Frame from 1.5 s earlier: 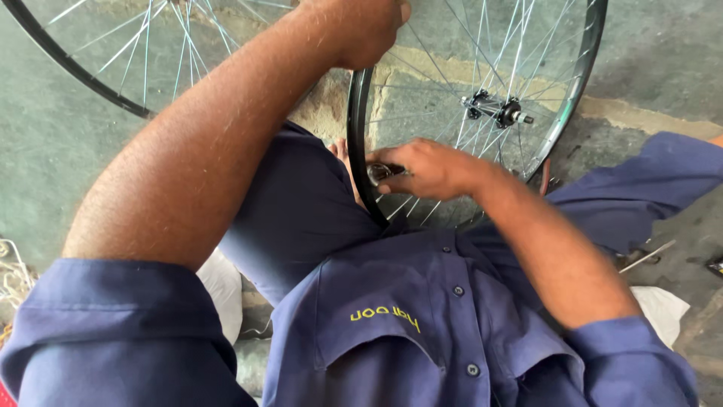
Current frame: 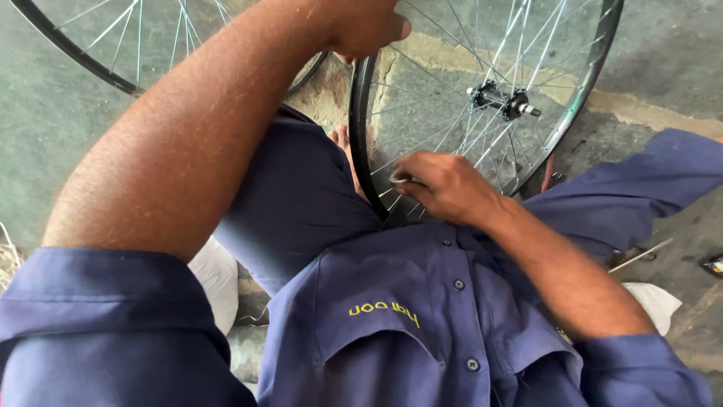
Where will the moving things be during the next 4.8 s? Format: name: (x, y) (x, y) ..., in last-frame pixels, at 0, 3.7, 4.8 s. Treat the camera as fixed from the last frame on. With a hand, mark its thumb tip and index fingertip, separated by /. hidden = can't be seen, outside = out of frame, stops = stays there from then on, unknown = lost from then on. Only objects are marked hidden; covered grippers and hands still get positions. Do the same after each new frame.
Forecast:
round metal spoke wrench: (400, 179) hidden (380, 150)
left hand: (394, 26)/(364, 42) (381, 41)/(378, 40) (383, 37)/(381, 36)
right hand: (396, 192)/(399, 177) (375, 166)/(374, 150) (379, 172)/(377, 151)

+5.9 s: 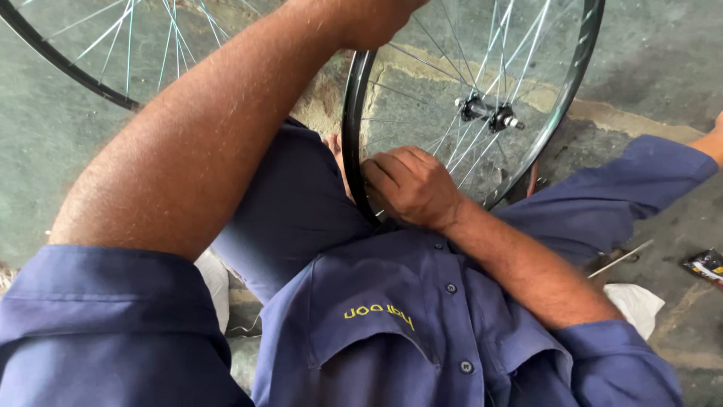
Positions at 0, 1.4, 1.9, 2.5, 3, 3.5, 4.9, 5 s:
left hand: (400, 9)/(394, 14) (380, 36)/(371, 36) (380, 35)/(374, 34) (368, 46)/(372, 38) (376, 41)/(373, 41) (383, 39)/(390, 29) (380, 41)/(394, 32) (390, 38)/(399, 26)
right hand: (372, 188)/(368, 165) (371, 164)/(374, 143) (372, 167)/(365, 144) (371, 155)/(380, 132) (361, 151)/(371, 143) (367, 163)/(368, 145) (372, 172)/(376, 153) (372, 170)/(380, 155)

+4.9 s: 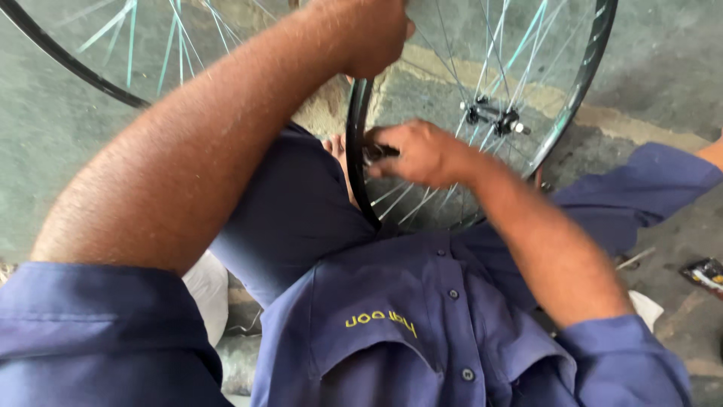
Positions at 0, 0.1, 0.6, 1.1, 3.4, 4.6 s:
round metal spoke wrench: (373, 153) (374, 162) (368, 163) hidden (373, 136) (376, 148)
left hand: (383, 43)/(397, 34) (394, 41)/(402, 29) (375, 46)/(382, 37) (378, 42)/(374, 36) (378, 45)/(369, 43) (382, 44)/(395, 24)
right hand: (373, 175)/(377, 156) (372, 174)/(381, 158) (375, 154)/(371, 136) (368, 144)/(373, 146) (369, 142)/(379, 134) (366, 154)/(384, 136)

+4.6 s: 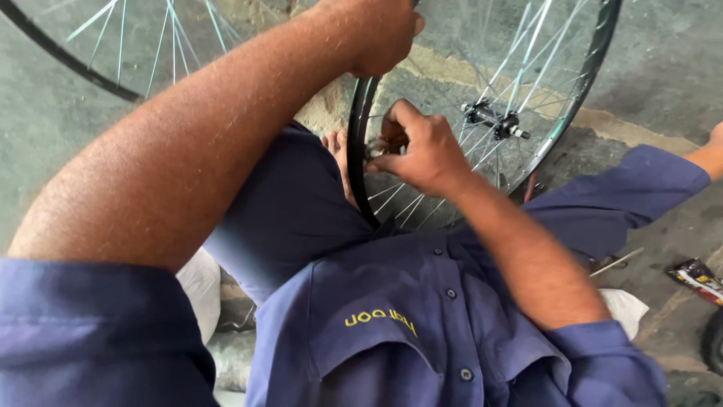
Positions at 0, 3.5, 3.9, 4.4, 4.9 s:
left hand: (386, 43)/(399, 23) (385, 49)/(391, 36) (385, 48)/(395, 33) (409, 35)/(409, 15) (383, 37)/(392, 28)
right hand: (366, 154)/(385, 137) (370, 145)/(383, 133) (379, 163)/(387, 143) (371, 156)/(384, 148) (374, 165)/(371, 141)

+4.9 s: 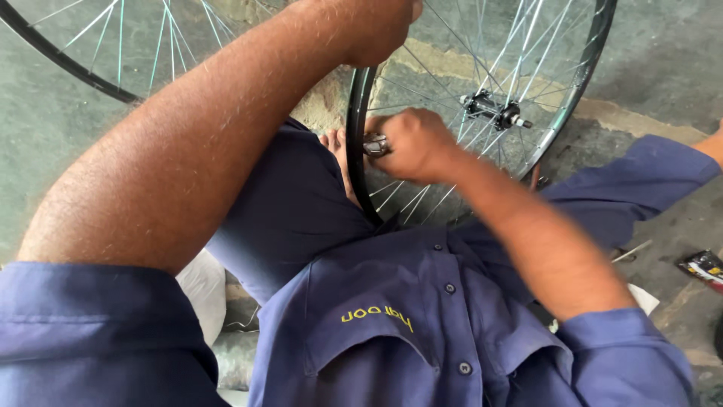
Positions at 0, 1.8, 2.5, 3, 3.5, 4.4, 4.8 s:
black-rimmed spoked bicycle wheel: (491, 109) hidden (488, 112) (504, 99) (495, 112) hidden hidden
round metal spoke wrench: (375, 146) hidden (373, 190) (382, 178) (381, 190) hidden hidden
right hand: (373, 160)/(369, 136) (371, 188)/(373, 183) (381, 196)/(383, 185) (386, 196)/(377, 172) (389, 211)/(388, 193) (377, 186)/(369, 168) (391, 212)/(373, 201)

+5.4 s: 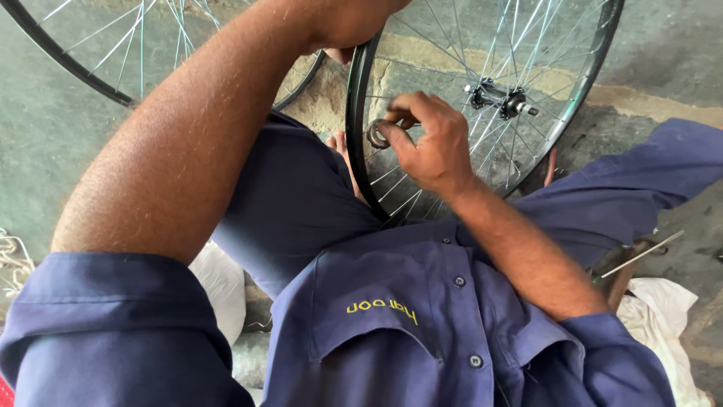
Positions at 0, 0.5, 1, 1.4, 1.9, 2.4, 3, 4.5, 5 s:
round metal spoke wrench: (378, 135) (381, 137) (372, 135) (378, 148) (380, 152) (380, 151) (373, 157) (381, 159) (380, 146)
left hand: outside/(375, 34) outside/(380, 36) outside/(381, 19) (395, 7)/(380, 25) (392, 25)/(390, 17) (397, 10)/(391, 10) (398, 22)/(389, 23) (388, 35)/(370, 46) (379, 39)/(363, 43)
right hand: (382, 126)/(387, 113) (377, 155)/(381, 129) (378, 141)/(374, 134) (373, 165)/(372, 135) (371, 171)/(372, 147) (371, 158)/(389, 140) (366, 157)/(372, 143) (374, 164)/(381, 146) (374, 167)/(369, 149)

